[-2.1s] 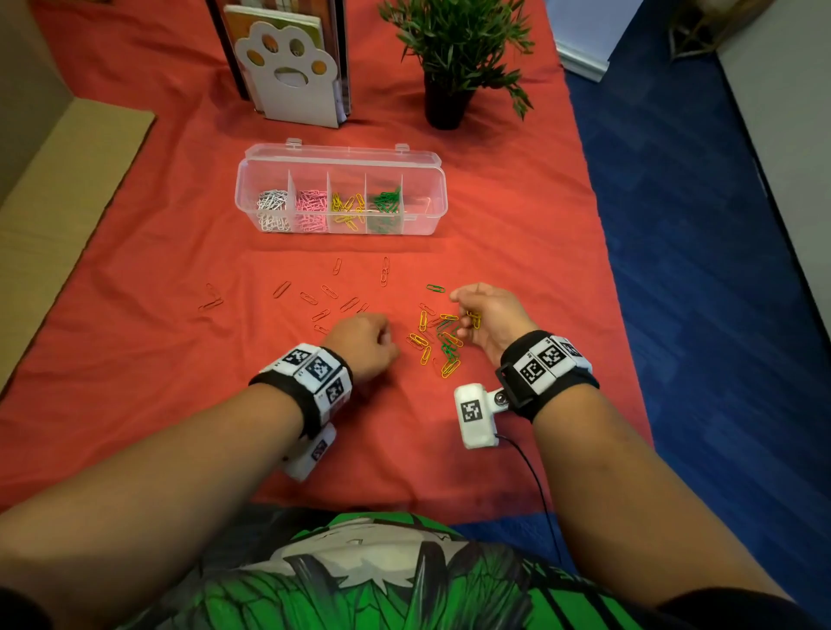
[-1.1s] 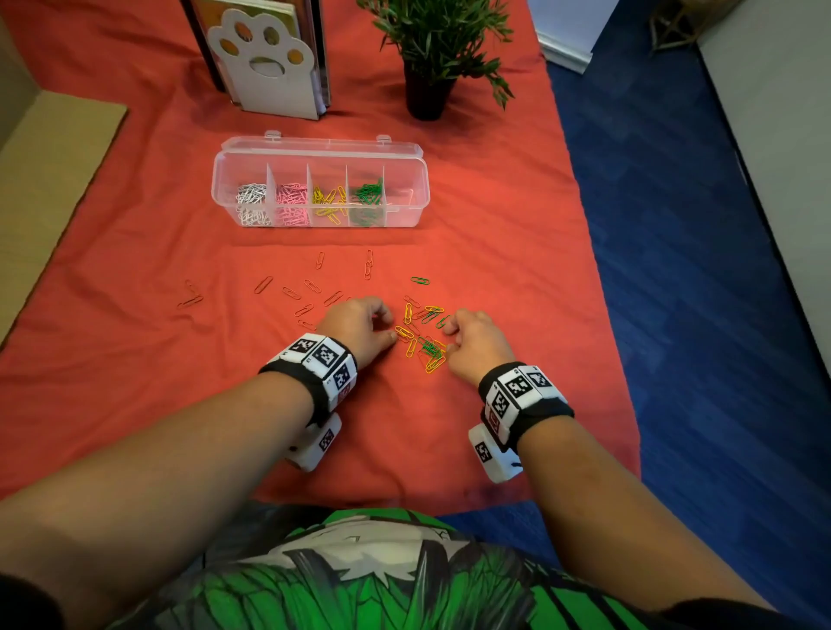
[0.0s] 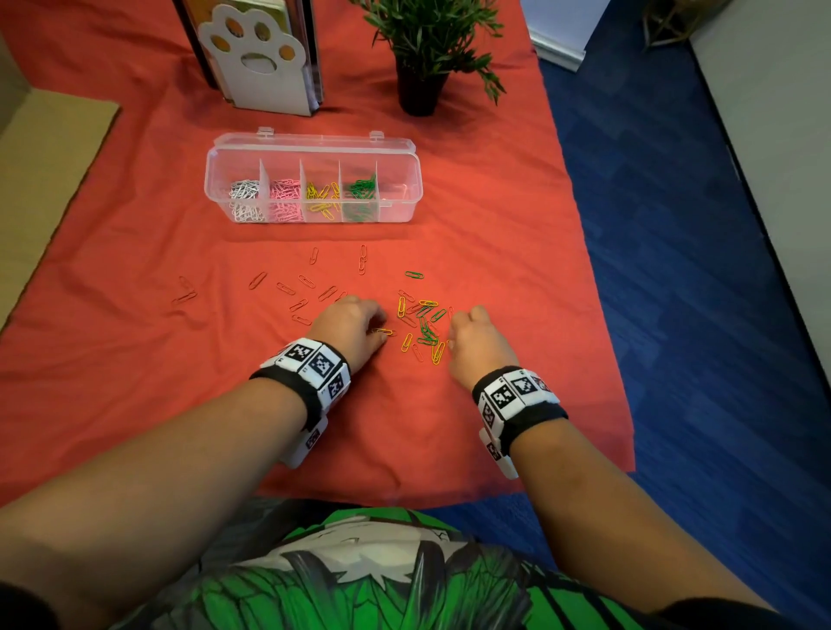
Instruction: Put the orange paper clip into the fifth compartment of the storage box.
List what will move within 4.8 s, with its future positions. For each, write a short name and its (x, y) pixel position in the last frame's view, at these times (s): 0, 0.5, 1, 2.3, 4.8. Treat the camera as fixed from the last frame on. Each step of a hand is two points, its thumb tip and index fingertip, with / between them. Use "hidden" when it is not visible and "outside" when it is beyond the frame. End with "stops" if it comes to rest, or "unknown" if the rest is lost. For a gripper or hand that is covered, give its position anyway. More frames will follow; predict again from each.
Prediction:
bunch of yellow paper clips: hidden (465, 336) hidden hidden (366, 177)
bunch of yellow paper clips: (386, 331) (367, 310) hidden hidden (312, 181)
left hand: (385, 334)/(383, 319) (382, 313)/(381, 310) (413, 327)/(409, 334) (376, 311)/(377, 297) (279, 169)/(284, 156)
right hand: (458, 341)/(456, 332) (459, 320)/(455, 323) (433, 353)/(450, 335) (429, 305)/(429, 299) (368, 183)/(348, 166)

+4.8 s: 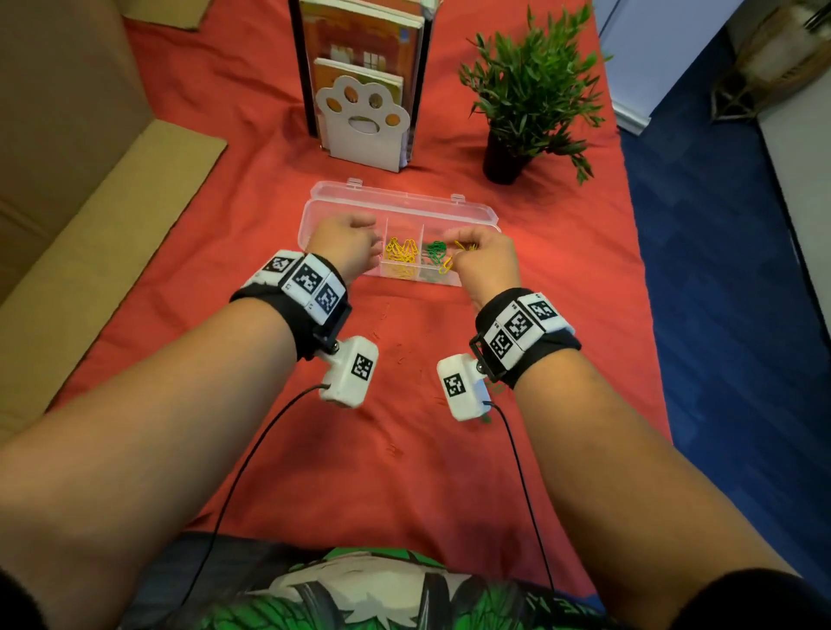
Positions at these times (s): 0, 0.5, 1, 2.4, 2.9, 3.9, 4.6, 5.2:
bunch of orange paper clips: (333, 321) (333, 321) (333, 321) (333, 321) (333, 321) (356, 357) (322, 340) (292, 325)
left hand: (374, 235)/(381, 223) (350, 334)/(355, 328) (377, 380)/(383, 369) (352, 363)/(364, 366) (355, 374)/(350, 365) (366, 354)/(372, 364) (336, 333)/(332, 326) (291, 311)/(299, 316)
right hand: (455, 257)/(439, 240) (436, 246)/(416, 220) (449, 389)/(442, 391) (471, 390)/(463, 384) (468, 386)/(460, 377) (460, 393)/(454, 375) (448, 353)/(438, 350) (428, 317)/(438, 295)

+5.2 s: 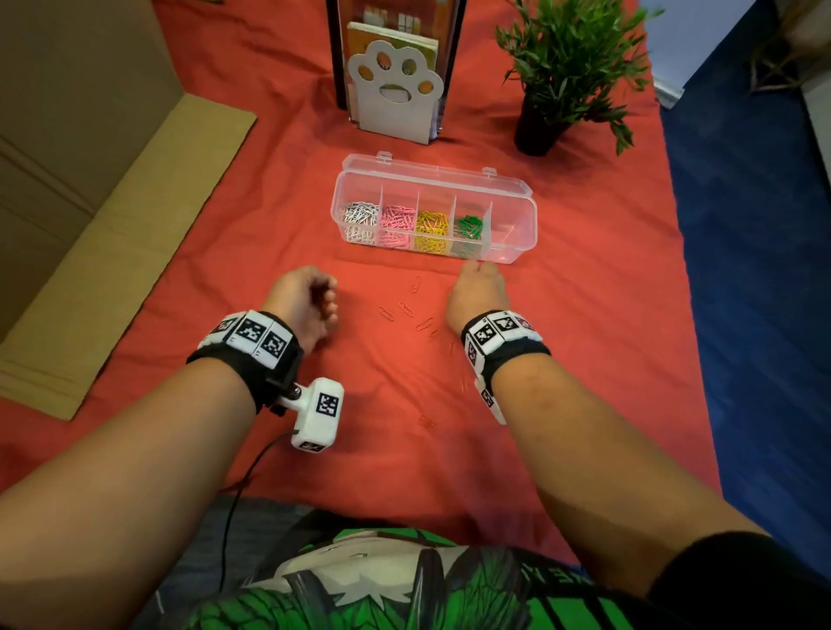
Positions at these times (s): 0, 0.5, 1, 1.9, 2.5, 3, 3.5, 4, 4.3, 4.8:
bunch of orange paper clips: (321, 301) (307, 301) (293, 301) (322, 300) (341, 300) (362, 311) (382, 320) (408, 309) hidden hidden
left hand: (328, 282)/(336, 286) (297, 305)/(292, 306) (289, 286)/(298, 287) (296, 291)/(282, 298) (333, 279)/(348, 283) (386, 314)/(383, 304) (385, 300)/(392, 306) (417, 287)/(417, 290) (426, 287)/(420, 293) (406, 316)/(402, 327)
right hand: (460, 290)/(470, 268) (464, 302)/(469, 282) (450, 291)/(441, 278) (419, 285)/(412, 293) (450, 304)/(471, 291) (470, 325)/(464, 328) (459, 344)/(458, 334) (482, 354)/(483, 362) (472, 375)/(475, 361) (466, 324)/(463, 325)

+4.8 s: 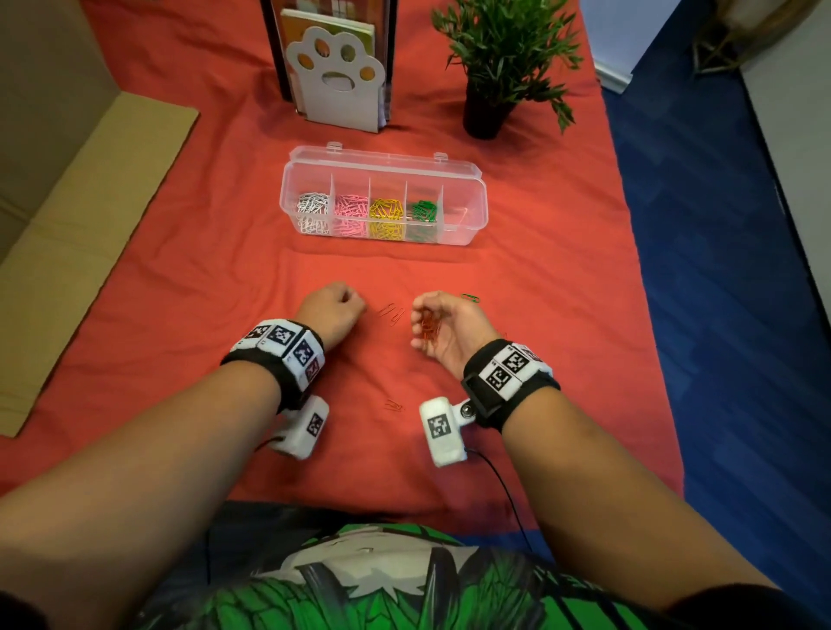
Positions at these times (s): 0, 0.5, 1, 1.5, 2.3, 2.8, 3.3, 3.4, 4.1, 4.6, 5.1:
bunch of orange paper clips: hidden hidden hidden (406, 286) (457, 215) stops
bunch of orange paper clips: (430, 325) (446, 327) (465, 329) (491, 338) hidden hidden hidden hidden hidden hidden hidden
bunch of green paper clips: (485, 352) (485, 352) (485, 352) (485, 352) (485, 352) (485, 352) (485, 352) (485, 352) (485, 352) (502, 351) (520, 351)
left hand: (363, 302)/(360, 313) (395, 381)/(387, 380) (404, 396)/(394, 401) (413, 269)/(430, 266) (426, 225)/(438, 208) (375, 262)/(379, 252) (449, 325)/(454, 320) (458, 339)/(463, 333) (448, 344)/(453, 337) (435, 302)/(442, 309) (459, 315)/(453, 311)
right hand: (422, 304)/(417, 304) (401, 318)/(394, 303) (464, 315)/(460, 320) (485, 330)/(480, 311) (529, 268)/(509, 249) (486, 197)/(467, 173) (523, 346)/(514, 351) (523, 352)/(510, 352) (493, 332)/(493, 327) (474, 337)/(471, 311) (505, 343)/(501, 336)

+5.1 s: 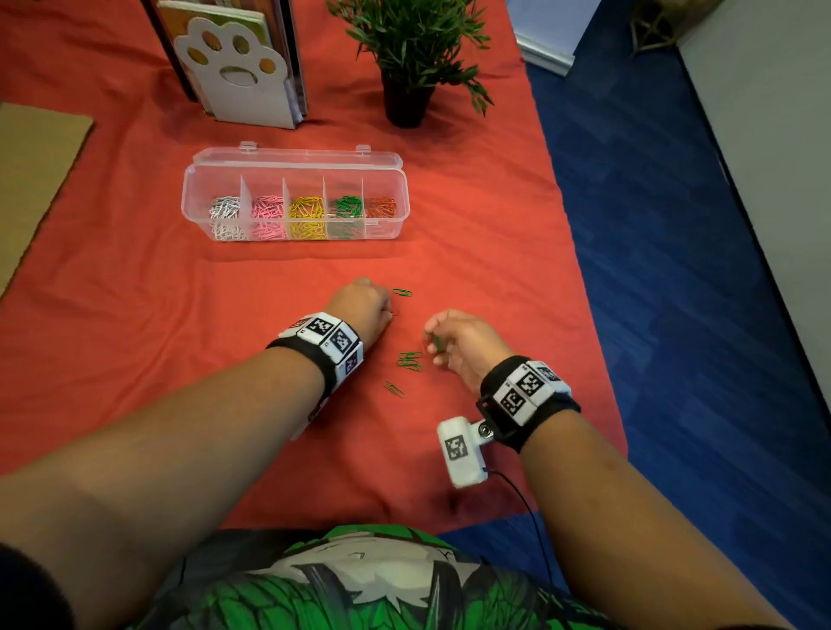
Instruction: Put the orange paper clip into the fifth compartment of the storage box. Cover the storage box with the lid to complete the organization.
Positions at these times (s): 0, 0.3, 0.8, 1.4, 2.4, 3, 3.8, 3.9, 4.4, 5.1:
clear plastic storage box: (296, 197) (296, 197) (296, 197) (296, 197) (296, 197) (296, 197) (296, 197) (296, 197) (296, 197) (285, 239)
bunch of green paper clips: (438, 343) hidden hidden hidden hidden hidden (411, 262) (405, 246) (333, 201) hidden
left hand: (390, 311)/(385, 307) (367, 300)/(372, 309) (389, 289)/(390, 287) (391, 302)/(389, 299) (380, 375)/(369, 366) (361, 372)/(346, 356) (320, 188)/(323, 193) (315, 202)/(319, 215) (218, 183)/(245, 232) (214, 273)/(232, 282)
right hand: (436, 336)/(428, 329) (408, 359)/(404, 349) (412, 358)/(402, 352) (415, 370)/(408, 371) (418, 364)/(422, 361) (406, 291)/(405, 284) (412, 257)/(395, 249) (410, 240)/(390, 233) (342, 181)/(328, 167) (357, 285)/(349, 280)

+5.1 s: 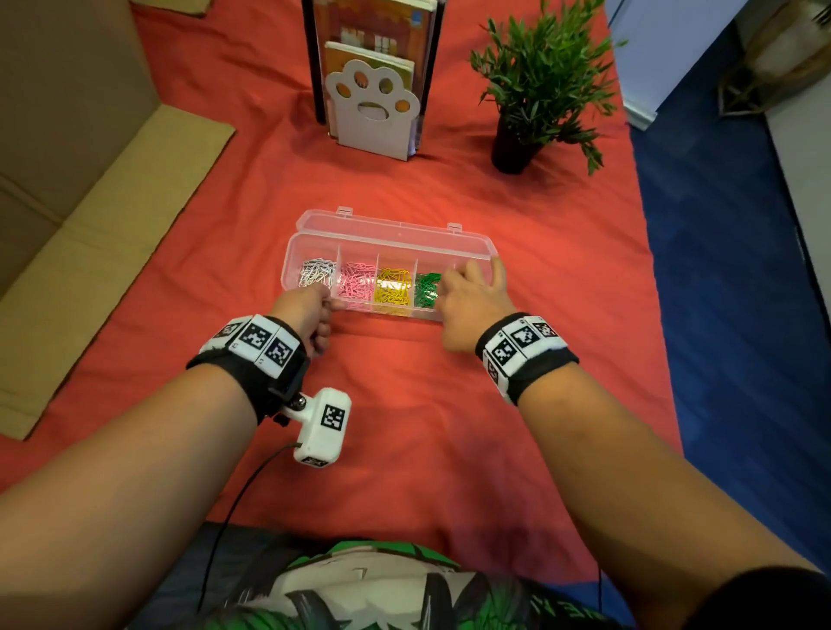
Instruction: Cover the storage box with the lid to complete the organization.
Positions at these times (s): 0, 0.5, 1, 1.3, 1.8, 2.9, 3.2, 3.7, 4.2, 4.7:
clear plastic storage box: (392, 266) (392, 269) (391, 278) (394, 275) (395, 275) (395, 275) (395, 274) (395, 267) (401, 283) (401, 278)
left hand: (329, 289)/(346, 302) (326, 290)/(346, 301) (326, 311)/(329, 318) (327, 299)/(339, 308) (401, 361)/(415, 358) (289, 274)/(282, 238) (297, 262)/(294, 253) (297, 266)/(298, 250) (297, 240)/(299, 246) (329, 283)/(308, 236)
right hand: (454, 322)/(443, 314) (435, 314)/(438, 310) (484, 275)/(477, 276) (515, 286)/(498, 274) (512, 385)/(531, 385) (525, 285)/(507, 276) (494, 295)/(484, 284) (497, 313)/(490, 256) (498, 284)/(503, 246) (465, 314)/(466, 271)

